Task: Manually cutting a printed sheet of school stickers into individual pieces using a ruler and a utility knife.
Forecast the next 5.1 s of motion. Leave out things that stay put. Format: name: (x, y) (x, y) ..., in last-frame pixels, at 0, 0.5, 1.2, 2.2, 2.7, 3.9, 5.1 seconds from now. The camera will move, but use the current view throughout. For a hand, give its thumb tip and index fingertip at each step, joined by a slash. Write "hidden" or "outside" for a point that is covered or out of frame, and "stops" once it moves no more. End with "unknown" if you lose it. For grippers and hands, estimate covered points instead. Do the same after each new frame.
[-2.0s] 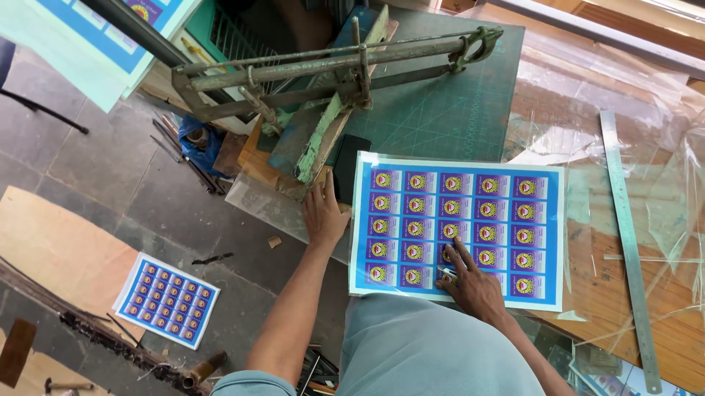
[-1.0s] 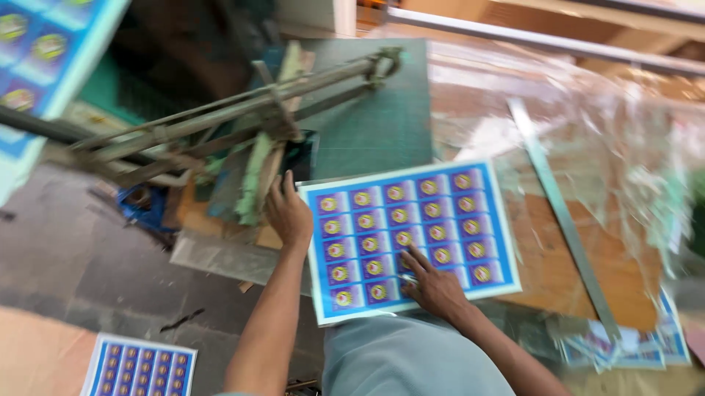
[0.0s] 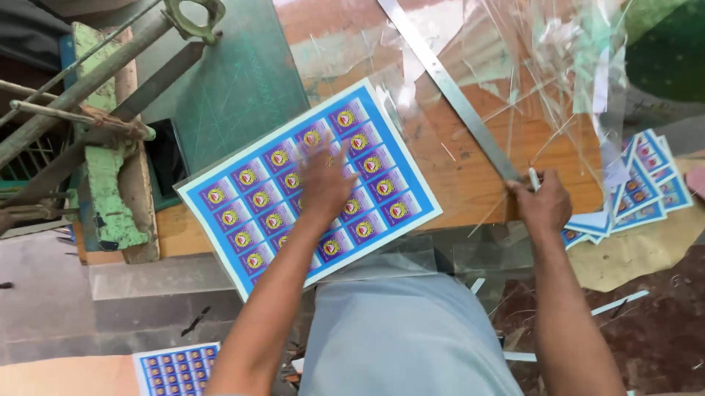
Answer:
laminated blue sticker sheet: (308, 196) (318, 195) (323, 195) (320, 196) stops
long steel ruler: (459, 105) (458, 110) (401, 138) (395, 136) (392, 139) stops
small utility knife: (534, 180) (536, 181) (469, 230) (461, 239) stops
left hand: (359, 179)/(346, 147) (413, 159)/(389, 110) (403, 148)/(364, 106) (405, 156)/(371, 110) (403, 157)/(371, 112) (406, 172)/(370, 112) (406, 172)/(368, 113)
right hand: (506, 187)/(527, 182) (516, 191)/(540, 186) (468, 232)/(464, 213) (450, 240)/(454, 215) (448, 241)/(451, 217) stops

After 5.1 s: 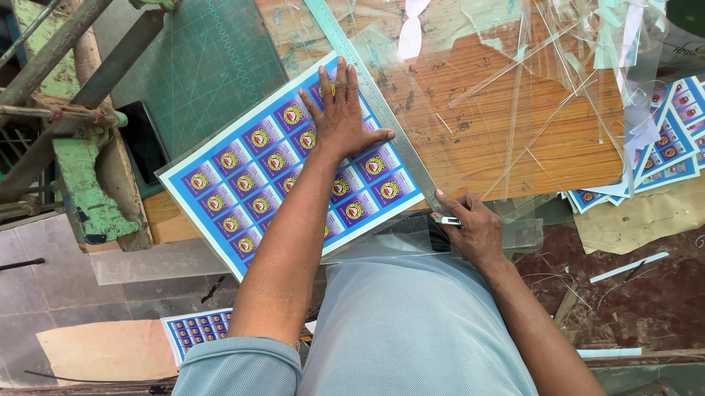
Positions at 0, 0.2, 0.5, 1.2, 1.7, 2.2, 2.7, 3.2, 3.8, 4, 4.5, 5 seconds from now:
laminated blue sticker sheet: (292, 171) (294, 171) (291, 172) (279, 170) (276, 170) (276, 171) (275, 168) (275, 165) (283, 165) (283, 169) (291, 170) (195, 228)
long steel ruler: (378, 106) (378, 105) (374, 101) (380, 118) (376, 112) (375, 114) (376, 116) (377, 117) (376, 118) (372, 113) (384, 103) (401, 109)
small utility knife: (447, 220) (447, 219) (444, 214) (370, 57) (364, 55) (349, 48) (345, 47) hidden hidden hidden (461, 210) (458, 224)
left hand: (393, 139)/(348, 69) (394, 139)/(349, 66) (391, 137)/(343, 62) (385, 141)/(341, 55) (384, 138)/(340, 52) (382, 138)/(340, 52) (381, 136)/(339, 50) (380, 132)/(337, 46) (383, 134)/(336, 49) (383, 135)/(335, 56) (226, 214)/(181, 220) (97, 299)/(84, 299)
right hand: (433, 220)/(436, 194) (433, 219)/(436, 194) (433, 215)/(434, 187) (377, 67)/(374, 50) (368, 62)/(371, 43) (352, 58)/(350, 37) (352, 62)/(348, 36) (382, 124)/(377, 89) (454, 227)/(443, 196) (462, 228)/(450, 200) (443, 215)/(464, 203) (439, 227)/(455, 222)

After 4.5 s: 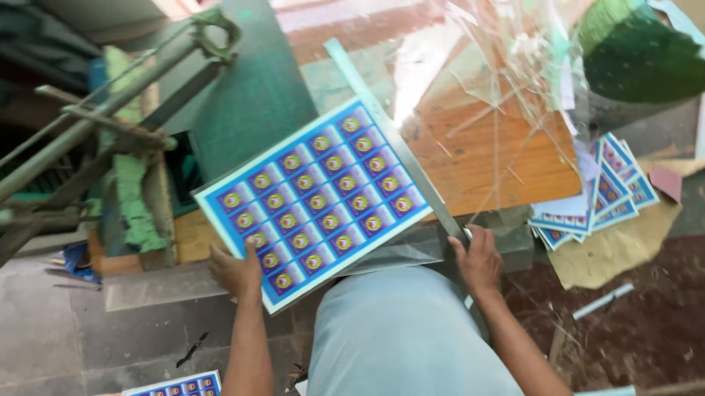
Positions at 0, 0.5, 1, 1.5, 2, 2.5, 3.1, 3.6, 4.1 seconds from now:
laminated blue sticker sheet: (315, 204) (266, 218) (287, 135) (348, 164) (348, 158) (342, 146) (347, 164) stops
long steel ruler: (402, 148) (414, 154) (463, 125) (450, 125) (403, 131) (391, 128) (384, 136) (393, 128) (396, 128)
small utility knife: (467, 235) (464, 250) (503, 243) (492, 235) (463, 233) (451, 228) (455, 229) (460, 231) (461, 230)
left hand: (253, 240)/(209, 243) (176, 272)/(154, 278) (243, 241)/(231, 232) (359, 268)/(368, 271) (373, 217)/(355, 182) (374, 201)/(350, 167) (372, 142)/(345, 103) (389, 132)/(357, 73) (388, 135)/(357, 73)
right hand: (452, 240)/(469, 229) (447, 253)/(460, 250) (487, 237)/(489, 234) (474, 227)/(474, 214) (449, 220)/(450, 207) (438, 233)/(451, 214) (443, 235)/(453, 217) stops

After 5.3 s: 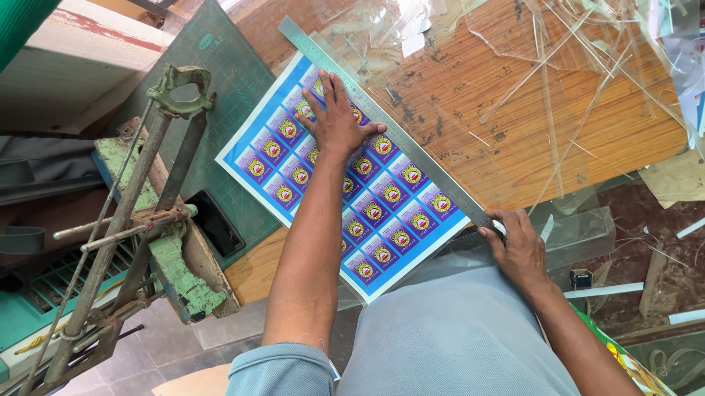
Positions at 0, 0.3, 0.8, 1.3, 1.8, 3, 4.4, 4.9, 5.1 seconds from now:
small utility knife: (498, 228) (497, 229) (500, 231) (500, 230) (500, 230) (509, 212) (327, 68) hidden hidden
right hand: (481, 231)/(491, 215) (480, 232)/(491, 216) (482, 234)/(494, 218) (481, 233)/(492, 217) (480, 232)/(492, 217) (486, 217)/(496, 200) (334, 73)/(317, 57) stops

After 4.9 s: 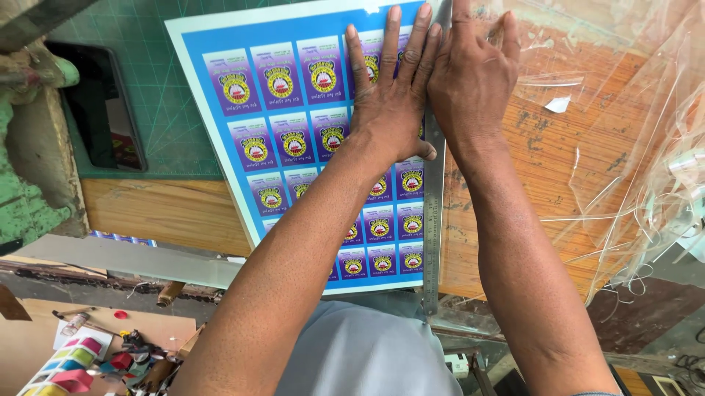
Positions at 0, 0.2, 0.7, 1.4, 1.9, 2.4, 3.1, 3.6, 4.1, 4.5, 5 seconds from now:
laminated blue sticker sheet: (337, 153) (337, 152) (336, 150) (340, 147) (341, 145) (340, 146) (343, 154) (340, 142) (337, 129) (337, 128) hidden
left hand: (431, 157)/(435, 29) (430, 154)/(433, 28) (427, 152)/(432, 24) (428, 135)/(434, 15) (429, 145)/(436, 14) (428, 151)/(433, 19) (432, 148)/(433, 20) unknown
right hand: (450, 36)/outside (445, 34)/outside (447, 51)/(458, 5) (450, 104)/(464, 60) (443, 137)/(464, 91) (444, 174)/(458, 138) (446, 232)/(458, 200) (447, 257)/(460, 227) (445, 275)/(458, 250) (444, 289)/(456, 265) (443, 312)/(452, 285)

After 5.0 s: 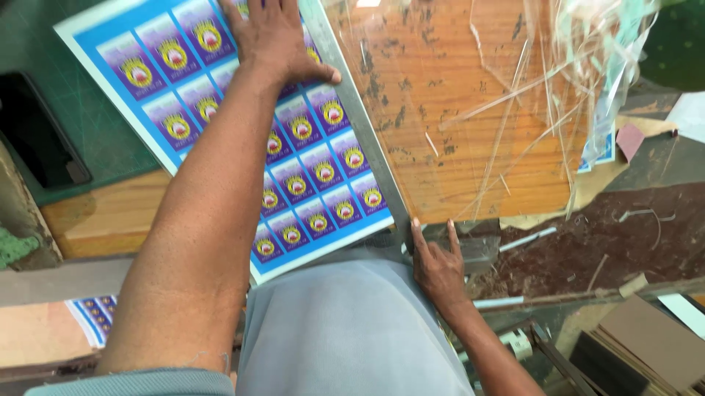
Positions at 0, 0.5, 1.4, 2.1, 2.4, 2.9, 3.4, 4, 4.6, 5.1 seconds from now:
laminated blue sticker sheet: hidden hidden (261, 154) (4, 199) (236, 195) (283, 204) (270, 216) (230, 238) (233, 216) (233, 220)
long steel ruler: hidden hidden (337, 98) (495, 139) (491, 120) (477, 112) (459, 113) (355, 157) (327, 145) (324, 129)
small utility knife: hidden (415, 232) (406, 254) (492, 285) (500, 269) (481, 266) (469, 254) (421, 283) (400, 274) (402, 276)
right hand: (422, 249)/(415, 218) (422, 248)/(421, 221) (398, 260)/(404, 244) (473, 278)/(472, 271) (478, 267)/(476, 259) (452, 269)/(472, 239) (441, 260)/(465, 229) (402, 286)/(416, 252) (383, 286)/(401, 248) (393, 276)/(396, 248)

